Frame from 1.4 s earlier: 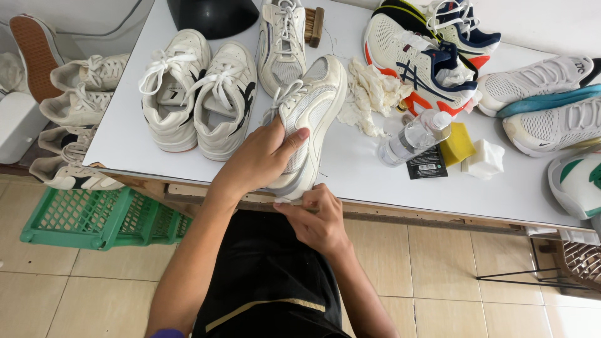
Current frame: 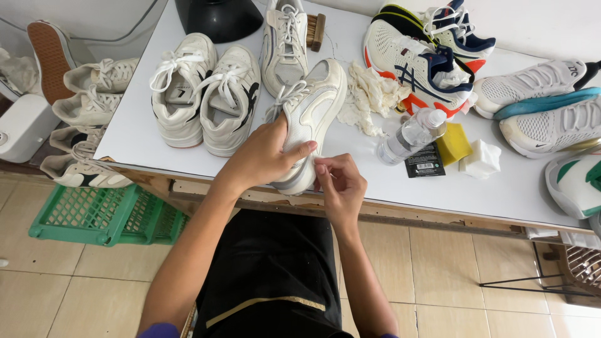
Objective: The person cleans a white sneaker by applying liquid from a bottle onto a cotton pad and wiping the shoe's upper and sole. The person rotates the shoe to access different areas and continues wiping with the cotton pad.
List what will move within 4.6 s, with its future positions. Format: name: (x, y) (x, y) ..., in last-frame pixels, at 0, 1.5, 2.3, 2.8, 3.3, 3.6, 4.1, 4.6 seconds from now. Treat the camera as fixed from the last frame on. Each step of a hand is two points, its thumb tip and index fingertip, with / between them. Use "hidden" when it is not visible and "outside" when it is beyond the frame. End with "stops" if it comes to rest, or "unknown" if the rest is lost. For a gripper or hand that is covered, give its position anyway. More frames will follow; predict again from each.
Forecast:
white and grey mesh sneaker: (308, 122) (361, 141) (343, 106) (339, 97) (332, 95) (320, 91) (327, 93) (314, 91)
small white cotton pad: (318, 162) hidden (364, 139) (361, 111) (364, 92) (349, 129) (363, 92) (346, 162)
left hand: (314, 147)/(299, 137) (375, 175)/(331, 159) (349, 67)/(342, 92) (347, 56)/(323, 84) (357, 86)/(351, 75) (344, 82)/(335, 47) (344, 85)/(344, 50) (328, 79)/(317, 41)
right hand: (321, 170)/(317, 166) (411, 131)/(404, 129) (356, 152)/(357, 152) (350, 122)/(351, 121) (353, 106)/(358, 101) (344, 142)/(343, 139) (359, 103)/(365, 98) (344, 168)/(346, 167)

